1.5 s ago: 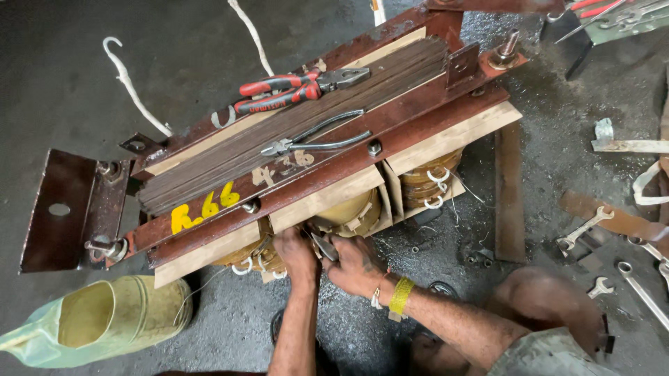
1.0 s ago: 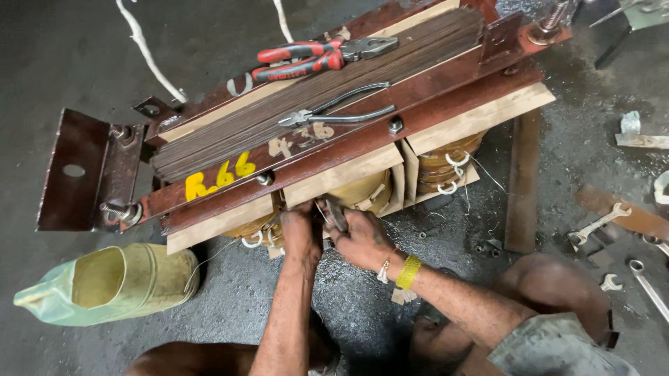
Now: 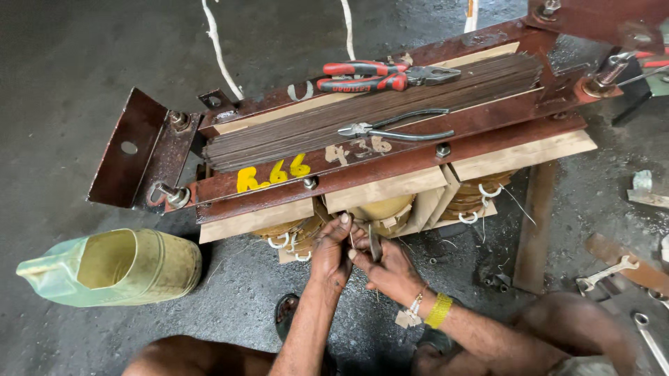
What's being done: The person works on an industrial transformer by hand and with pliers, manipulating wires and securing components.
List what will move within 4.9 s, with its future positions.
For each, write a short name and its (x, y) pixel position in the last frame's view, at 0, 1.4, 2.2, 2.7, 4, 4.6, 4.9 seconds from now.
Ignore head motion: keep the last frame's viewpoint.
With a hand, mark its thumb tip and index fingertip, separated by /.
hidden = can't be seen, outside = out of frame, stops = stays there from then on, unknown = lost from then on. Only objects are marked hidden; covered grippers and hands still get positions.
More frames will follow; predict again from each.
steel knife blade: (374, 243) (358, 234) hidden hidden hidden (385, 235) (379, 236)
long thin coil lead wire: (351, 236) (346, 243) (351, 280) (350, 280) (337, 266) (353, 259) (353, 259)
left hand: (345, 218)/(350, 219) (344, 238)/(350, 220) (345, 343)/(356, 338) (346, 216)/(355, 222) (327, 283)/(350, 304) (379, 240)/(383, 241) (376, 244)/(379, 237)
right hand: (363, 250)/(365, 243) (372, 239)/(372, 227) (381, 319)/(374, 312) (397, 323)/(406, 321) (424, 287)/(418, 273) (399, 247)/(398, 240) (393, 246)/(390, 237)

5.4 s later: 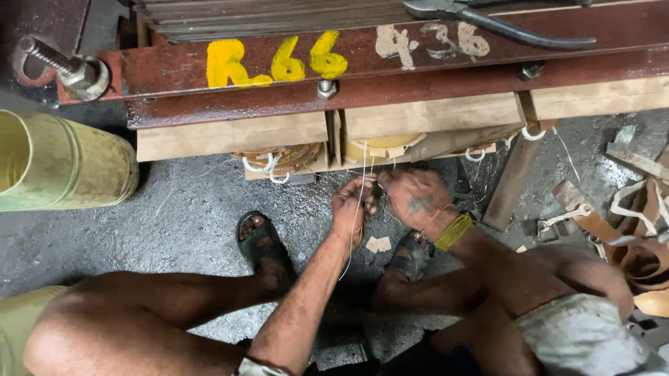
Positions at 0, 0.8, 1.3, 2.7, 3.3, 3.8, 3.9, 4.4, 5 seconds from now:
steel knife blade: (376, 180) (374, 185) (369, 210) (376, 225) (409, 196) (389, 204) (393, 205) (391, 195) (386, 236)
left hand: (369, 180)/(376, 175) (363, 199)/(368, 205) (361, 207)/(368, 213) (364, 226)/(369, 233) (349, 251)/(348, 249) (362, 187)/(369, 193) (359, 222)/(364, 227) (351, 172)/(360, 173) (356, 233)/(363, 232)
right hand: (388, 176)/(392, 181) (396, 200)/(387, 186) (395, 215)/(387, 197) (397, 242)/(391, 226) (423, 221)/(407, 209) (422, 215)/(412, 206) (423, 216)/(413, 207) (385, 212)/(384, 206) (376, 240)/(368, 217)

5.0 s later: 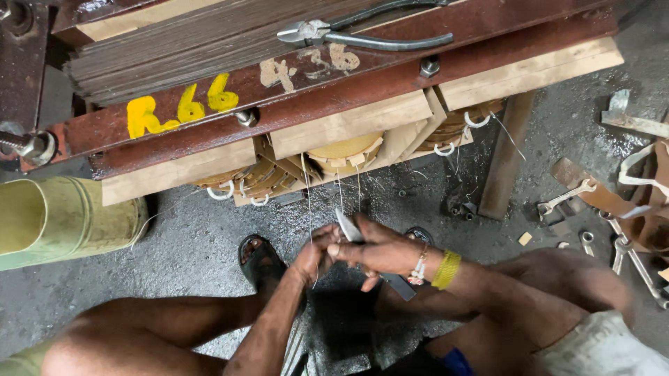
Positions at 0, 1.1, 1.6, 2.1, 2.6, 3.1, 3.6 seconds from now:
steel knife blade: (353, 232) (381, 170) (365, 166) (369, 162) (369, 168) (372, 172) (372, 183)
thin coil lead wire: (359, 190) (370, 204) (365, 189) (353, 184) (350, 186) (355, 187) (354, 193)
left hand: (339, 234)/(347, 233) (375, 258)/(382, 259) (365, 176)/(368, 176) (368, 175)/(370, 166) (366, 182)/(369, 172) (365, 203)/(372, 203) (364, 212)/(371, 217)
right hand: (340, 236)/(338, 216) (396, 186)/(388, 173) (382, 172)/(376, 163) (380, 165)/(373, 157) (385, 174)/(378, 165) (385, 188)/(378, 181) (393, 211)/(388, 207)

